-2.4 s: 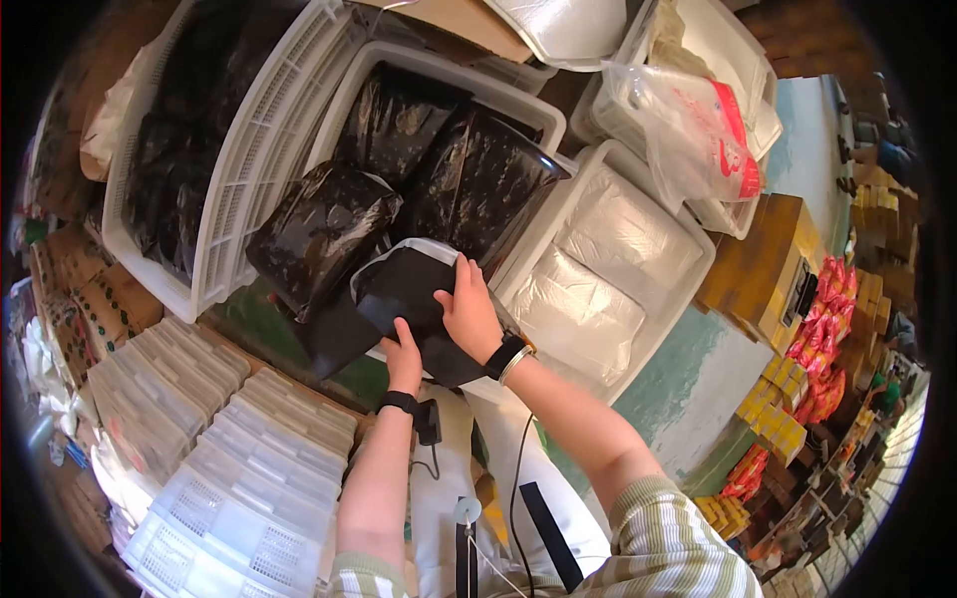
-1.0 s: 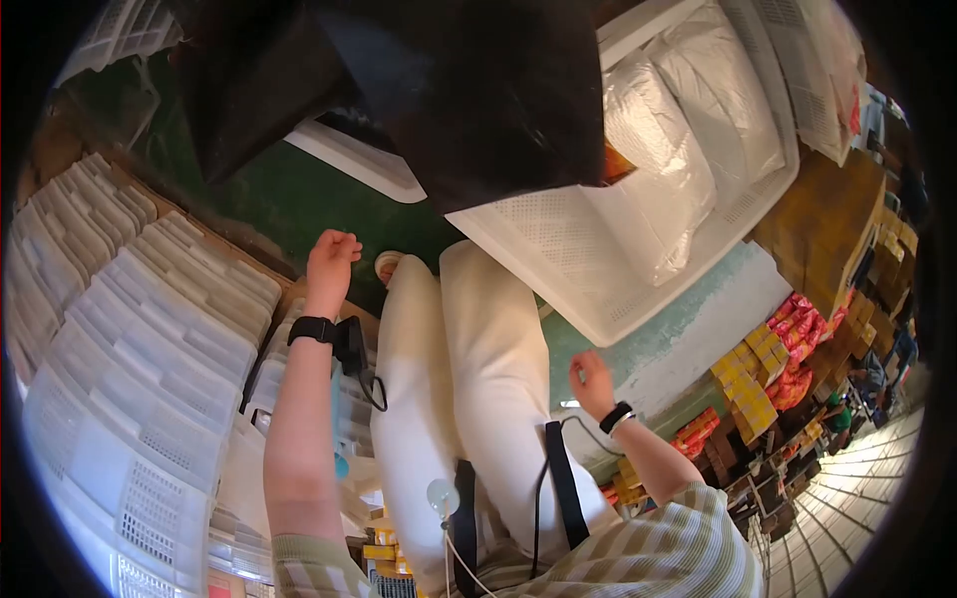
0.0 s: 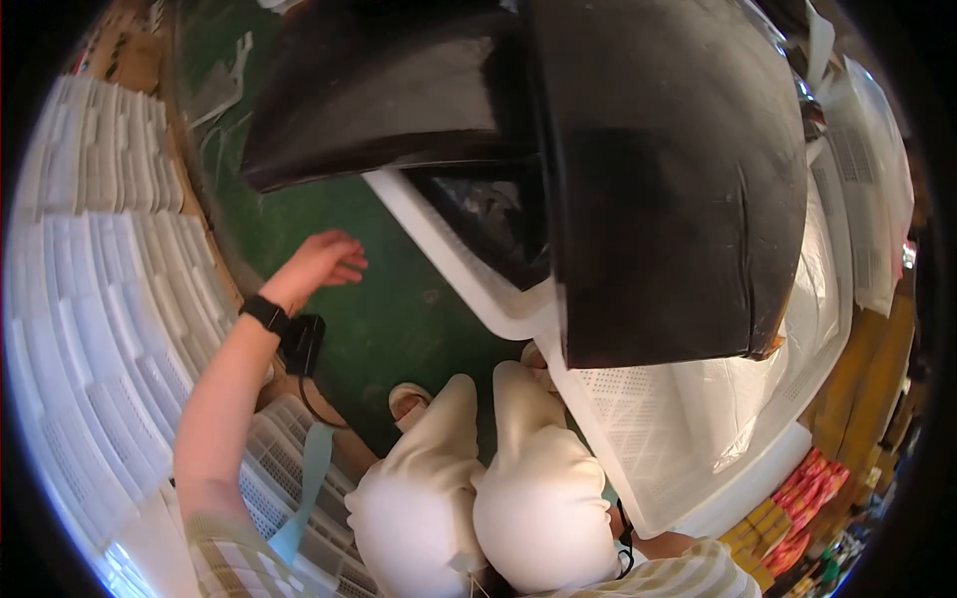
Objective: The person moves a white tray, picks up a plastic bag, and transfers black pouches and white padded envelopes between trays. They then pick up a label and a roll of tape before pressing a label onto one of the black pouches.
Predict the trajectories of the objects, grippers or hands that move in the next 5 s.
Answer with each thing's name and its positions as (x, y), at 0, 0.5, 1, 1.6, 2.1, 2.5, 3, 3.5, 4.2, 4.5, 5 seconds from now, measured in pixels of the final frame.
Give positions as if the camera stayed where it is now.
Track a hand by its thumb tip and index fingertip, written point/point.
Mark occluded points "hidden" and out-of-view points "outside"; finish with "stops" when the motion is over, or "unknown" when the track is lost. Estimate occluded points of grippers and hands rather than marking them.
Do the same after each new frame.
black plastic pouch: (673, 172) (673, 172) (673, 172) (673, 172) (691, 163) (685, 161) (730, 199) (743, 198) (756, 210) (752, 211) (712, 193)
clear plastic bag with red print: (875, 179) (875, 179) (875, 179) (875, 179) (875, 179) (875, 179) (875, 179) (897, 195) (904, 210) (897, 204) (894, 223)
left hand: (353, 241)/(359, 252) (360, 251)/(360, 258) (321, 295)/(316, 287) (635, 473)/(624, 445) (636, 279)/(559, 203) (632, 230)/(585, 195) (659, 297)/(585, 198) (653, 299)/(607, 212) (654, 306)/(604, 213) (654, 306)/(609, 223) (631, 317)/(557, 227)
right hand: (538, 497)/(553, 477) (552, 477)/(562, 462) (650, 481)/(652, 470) (733, 442)/(755, 408) (787, 300)/(771, 223) (799, 265)/(784, 222) (864, 228)/(865, 210) (893, 206)/(890, 199) (897, 209)/(900, 213) (891, 206)/(889, 207) outside

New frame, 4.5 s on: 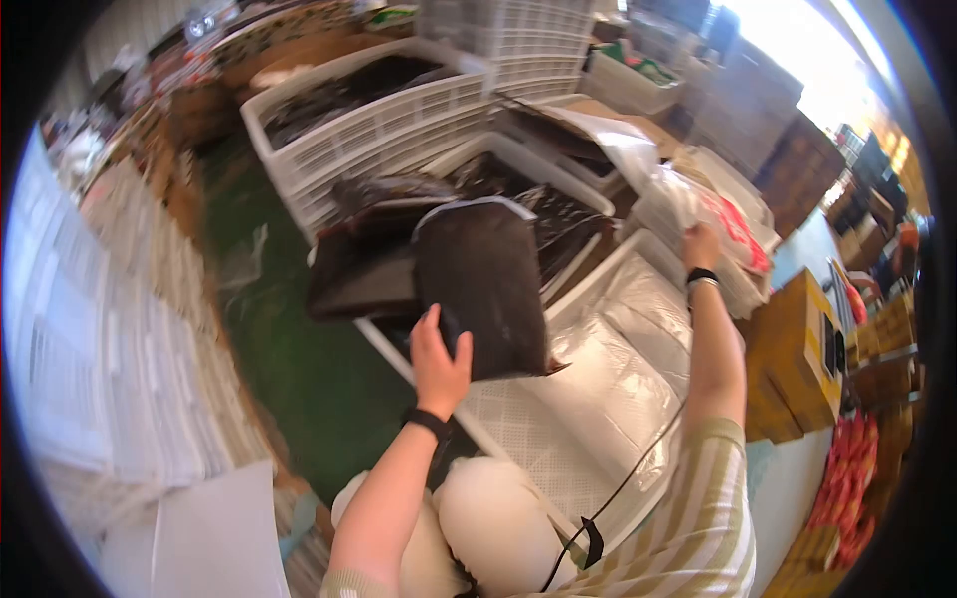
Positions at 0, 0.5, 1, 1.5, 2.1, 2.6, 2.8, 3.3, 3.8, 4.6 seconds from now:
black plastic pouch: (481, 287) (495, 267) (486, 270) (464, 286) (470, 302) stops
white padded envelopes: (217, 535) (217, 535) (124, 562) hidden hidden outside outside hidden hidden hidden
left hand: (465, 337)/(435, 309) (459, 344)/(423, 316) (433, 405)/(413, 377) (338, 473)/(326, 455) unknown
right hand: (689, 229)/(691, 231) (473, 410)/(442, 373) (224, 565)/(196, 555) unknown

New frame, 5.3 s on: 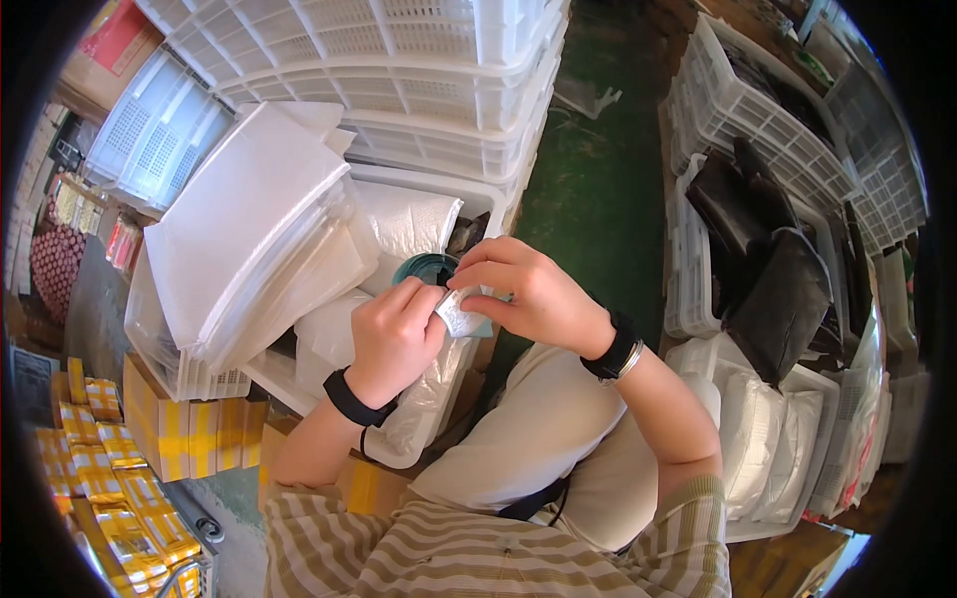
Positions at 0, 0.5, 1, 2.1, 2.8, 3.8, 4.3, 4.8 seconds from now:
black plastic pouch: (781, 305) (781, 305) (781, 305) (786, 310) (793, 315) (723, 349) hidden hidden
small white printed label: (461, 311) (629, 210) (767, 277) (840, 364) (827, 345) hidden hidden hidden
blue roll of label tape: (428, 281) (445, 291) hidden hidden hidden (431, 277) stops
left hand: (432, 307)/(437, 302) (446, 320)/(431, 291) (759, 269)/(754, 255) (778, 283)/(761, 286) (781, 303)/(763, 295) (693, 299)/(716, 331) unknown
right hand: (469, 305)/(457, 284) (660, 222)/(660, 188) (794, 293)/(804, 265) (840, 380)/(832, 370) (792, 355)/(821, 352) unknown

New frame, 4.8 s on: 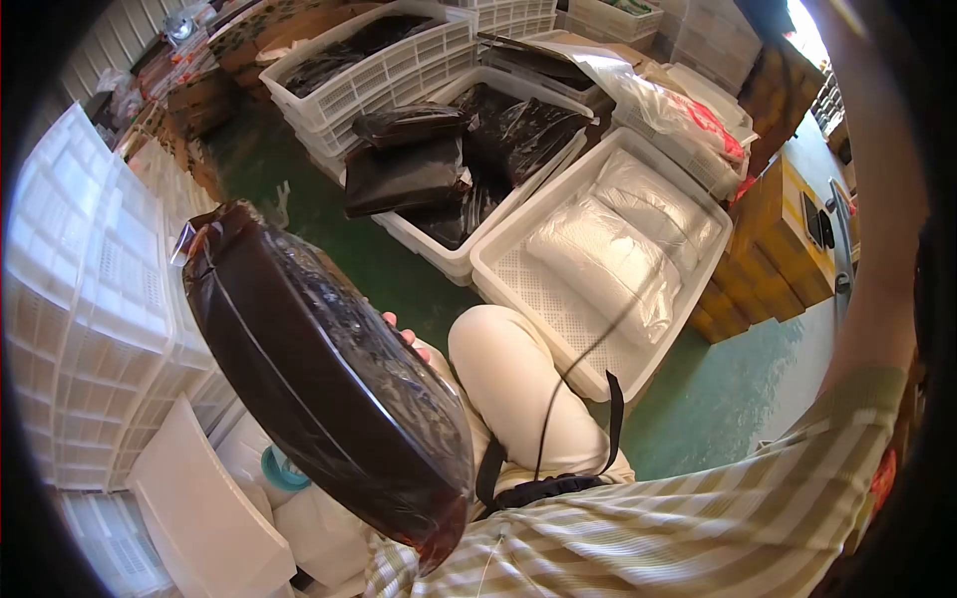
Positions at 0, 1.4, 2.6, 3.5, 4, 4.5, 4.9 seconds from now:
black plastic pouch: hidden (632, 319) (469, 330) (426, 343) (439, 345) (431, 343) (439, 340)
small white printed label: hidden hidden (521, 243) (479, 254) (486, 256) stops
right hand: outside (614, 304)/(608, 298) (514, 307)/(526, 242) (469, 317)/(488, 257) (475, 316)/(496, 262) stops

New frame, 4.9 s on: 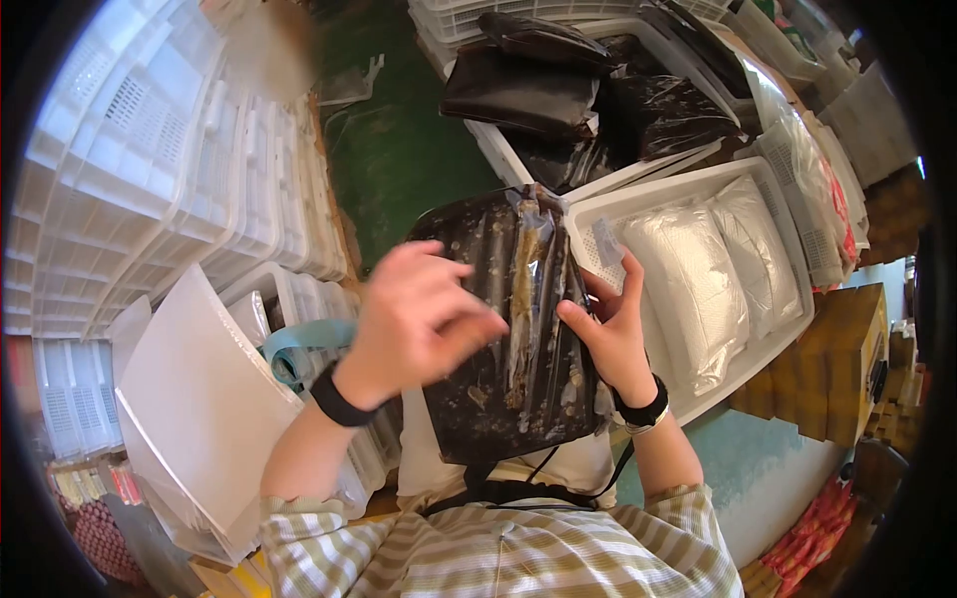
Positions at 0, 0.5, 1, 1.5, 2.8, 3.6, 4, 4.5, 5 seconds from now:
black plastic pouch: (508, 326) (502, 326) (529, 335) (505, 336) (505, 335) (511, 343) (509, 338) (505, 340) (505, 348)
small white printed label: (609, 244) (603, 241) (616, 248) (607, 249) (655, 351) (668, 362) (648, 373) (647, 372) (617, 376)
left hand: (494, 327)/(488, 280) (522, 309)/(524, 226) (479, 226)/(472, 192) (398, 212)/(381, 199) (526, 461)/(575, 434) (559, 377)/(566, 293) (531, 421)/(542, 336) (527, 407)/(540, 330) (468, 417)/(503, 363)
right hand: (563, 305)/(610, 250) (560, 303)/(608, 249) (572, 307)/(617, 247) (569, 300)/(610, 252) (623, 376)/(665, 349) (630, 387)/(677, 359) (612, 394)/(660, 370) (601, 387)/(649, 366) (626, 398)/(633, 387)

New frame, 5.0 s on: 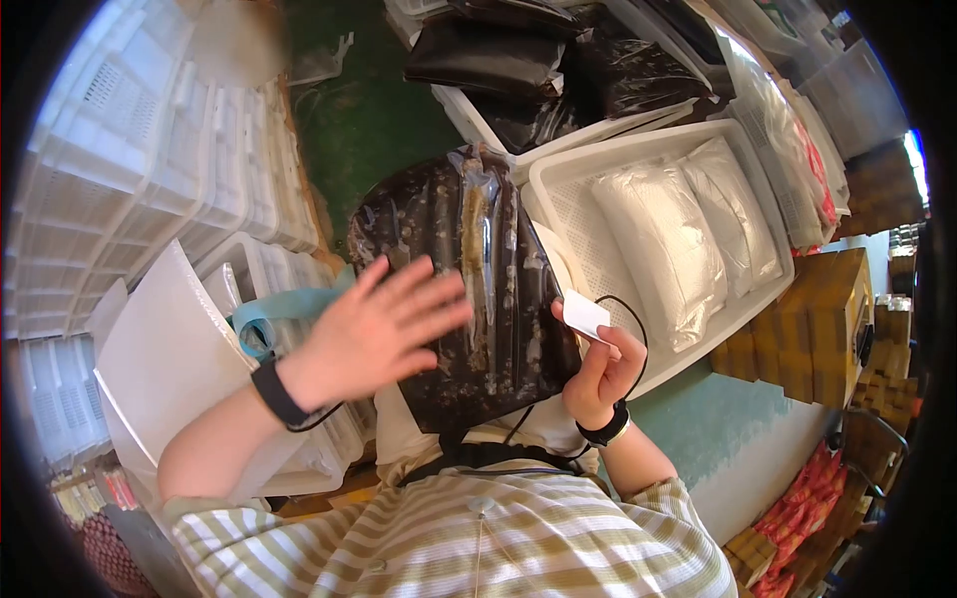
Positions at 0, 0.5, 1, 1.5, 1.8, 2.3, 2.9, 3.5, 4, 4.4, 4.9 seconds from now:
black plastic pouch: (467, 292) (460, 290) (454, 292) (454, 292) (454, 292) (454, 292) (454, 292) (454, 292) (454, 292) (454, 292) (447, 308)
small white printed label: (585, 315) (584, 317) (543, 284) (453, 294) (451, 295) (458, 293) (452, 298) (452, 300) (461, 303) (466, 314) (449, 309)
left hand: (433, 366)/(464, 305) (377, 186)/(383, 190) (324, 222)/(326, 197) (366, 319)/(368, 296) (410, 347)/(427, 311) (435, 337)/(443, 278) (444, 398)/(455, 336) (435, 363)/(448, 300) (440, 344)/(450, 276) (459, 384)/(468, 280) (415, 321)/(413, 244)
right hand: (596, 339)/(602, 326) (586, 344)/(592, 331) (567, 287)/(558, 247) (464, 287)/(457, 232) (464, 287)/(456, 239) (517, 279)/(510, 254) (503, 315)/(478, 293) (498, 310)/(469, 286) (484, 291)/(462, 254) (516, 370)/(485, 337) (510, 373)/(485, 339)

